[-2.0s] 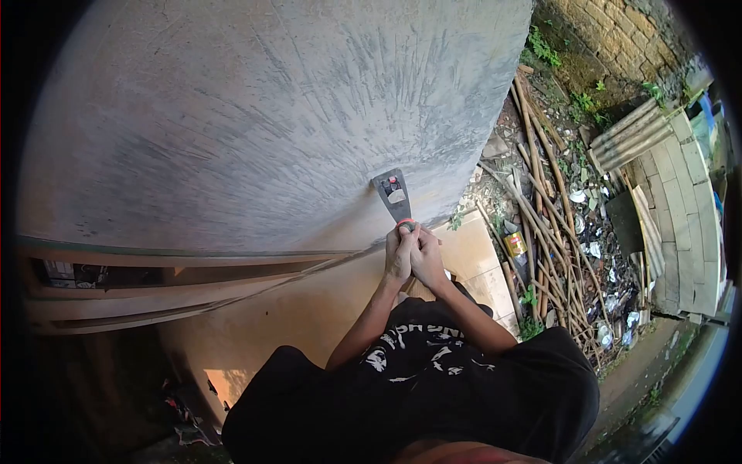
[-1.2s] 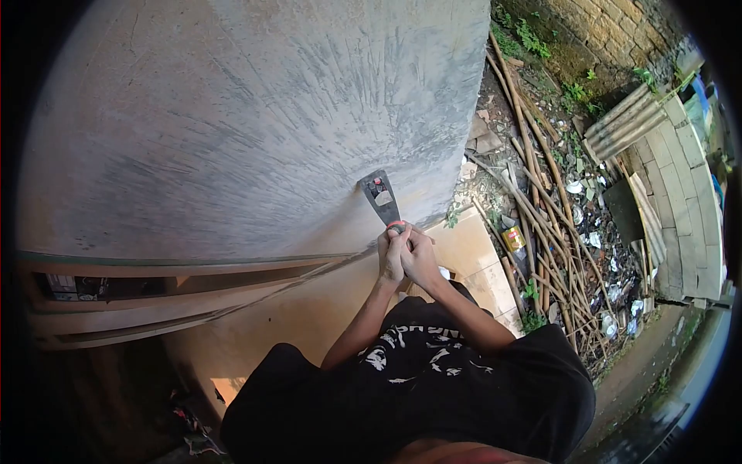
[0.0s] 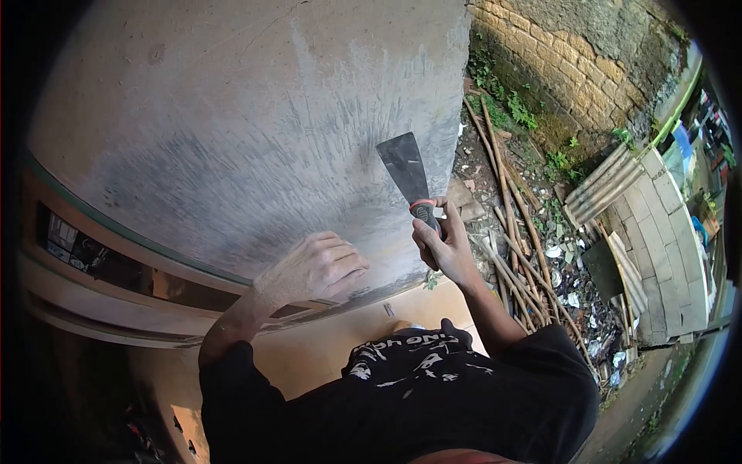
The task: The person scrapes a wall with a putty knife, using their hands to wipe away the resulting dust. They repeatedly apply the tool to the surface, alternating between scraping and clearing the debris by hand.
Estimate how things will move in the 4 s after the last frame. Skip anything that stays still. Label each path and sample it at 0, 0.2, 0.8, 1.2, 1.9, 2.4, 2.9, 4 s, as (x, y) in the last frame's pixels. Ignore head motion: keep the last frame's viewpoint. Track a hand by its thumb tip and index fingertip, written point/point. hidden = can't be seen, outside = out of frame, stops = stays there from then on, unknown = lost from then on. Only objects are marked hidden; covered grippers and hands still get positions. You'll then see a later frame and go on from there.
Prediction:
putty knife with black and red handle: (419, 195) (421, 183) (467, 139) (474, 131) (471, 143) (474, 107) (475, 116) (480, 112)
left hand: (359, 273)/(358, 266) (365, 262)/(365, 255) (396, 171)/(385, 171) (474, 176)/(496, 158) (458, 172)/(466, 162) (463, 143)/(471, 137) stops
right hand: (416, 224)/(425, 210) (422, 213)/(430, 198) (470, 170)/(481, 150) (478, 175)/(488, 159) (477, 183)/(481, 185) (477, 156)/(481, 154) (479, 150)/(483, 143) (483, 158)/(485, 155)

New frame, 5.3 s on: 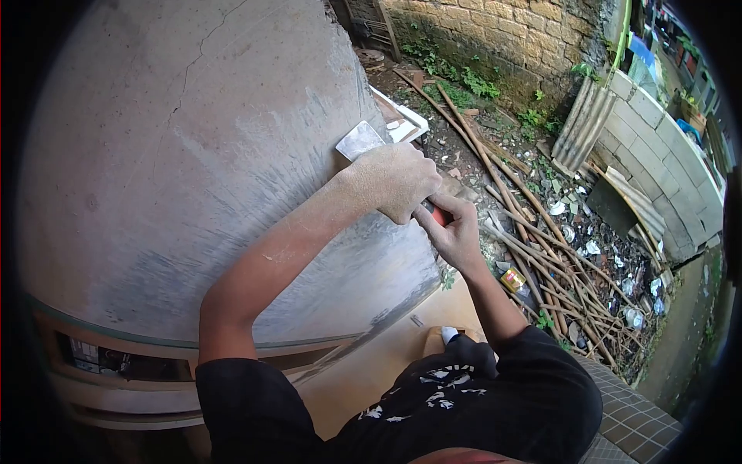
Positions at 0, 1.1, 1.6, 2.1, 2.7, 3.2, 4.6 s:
putty knife with black and red handle: (397, 175) (381, 165) (386, 125) (381, 179) (379, 189) (381, 153) (387, 178)
left hand: (396, 208)/(402, 193) (377, 193)/(382, 181) (386, 179)/(386, 161) (383, 207)/(385, 189) (383, 221)/(384, 206) (381, 197)/(383, 180) (387, 211)/(388, 196)
right hand: (414, 211)/(418, 207) (401, 202)/(400, 188) (403, 177)/(404, 162) (400, 211)/(401, 196) (397, 225)/(398, 214) (400, 196)/(398, 185) (408, 215)/(406, 202)

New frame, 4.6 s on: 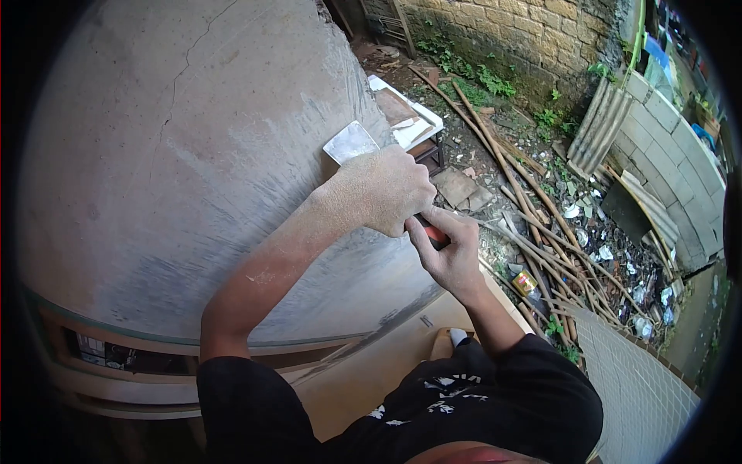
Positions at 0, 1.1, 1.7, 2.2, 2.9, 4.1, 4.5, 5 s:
putty knife with black and red handle: (390, 187) (383, 155) (389, 173) (393, 181) (377, 155) (400, 162) (392, 190) (389, 193)
left hand: (389, 221)/(390, 205) (381, 198)/(384, 176) (388, 214)/(389, 194) (398, 219)/(398, 199) (377, 196)/(380, 178) (407, 190)/(426, 175) (387, 257)/(364, 199) (389, 230)/(404, 199)
right hand: (410, 226)/(409, 212) (398, 202)/(397, 189) (409, 212)/(406, 201) (416, 223)/(416, 209) (397, 198)/(395, 188) (408, 204)/(415, 190) (388, 221)/(380, 220) (391, 196)/(380, 224)

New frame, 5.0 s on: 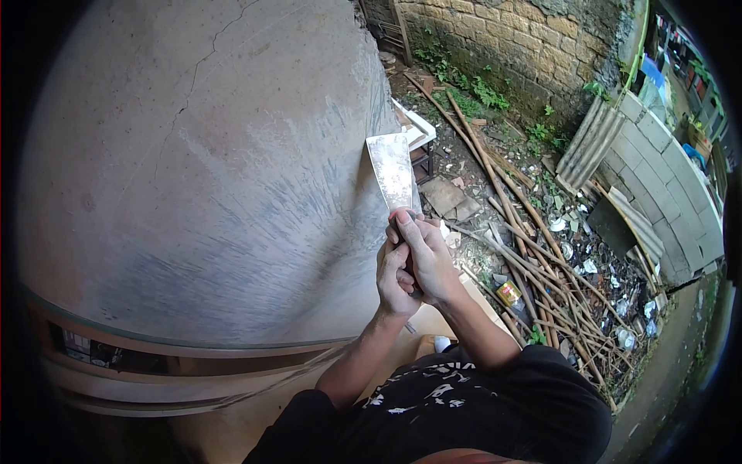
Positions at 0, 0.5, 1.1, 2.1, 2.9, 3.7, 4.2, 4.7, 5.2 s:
putty knife with black and red handle: (401, 203) (398, 162) (388, 136) (390, 214) (376, 226) (381, 233) (379, 223) stops
left hand: (399, 240)/(412, 209) (388, 218)/(409, 195) (364, 204)/(390, 188) (383, 262)/(418, 224) (382, 260)/(409, 252) (383, 251)/(413, 262) (387, 253)/(417, 269) (396, 248)/(422, 266) (396, 250)/(422, 268)
right hand: (404, 207)/(392, 234) (400, 182)/(387, 210) (391, 156)/(378, 192) (395, 253)/(412, 212) (388, 241)/(390, 206) (368, 156)/(358, 193) (367, 148)/(357, 184) (361, 148)/(361, 193) (359, 155)/(360, 201)

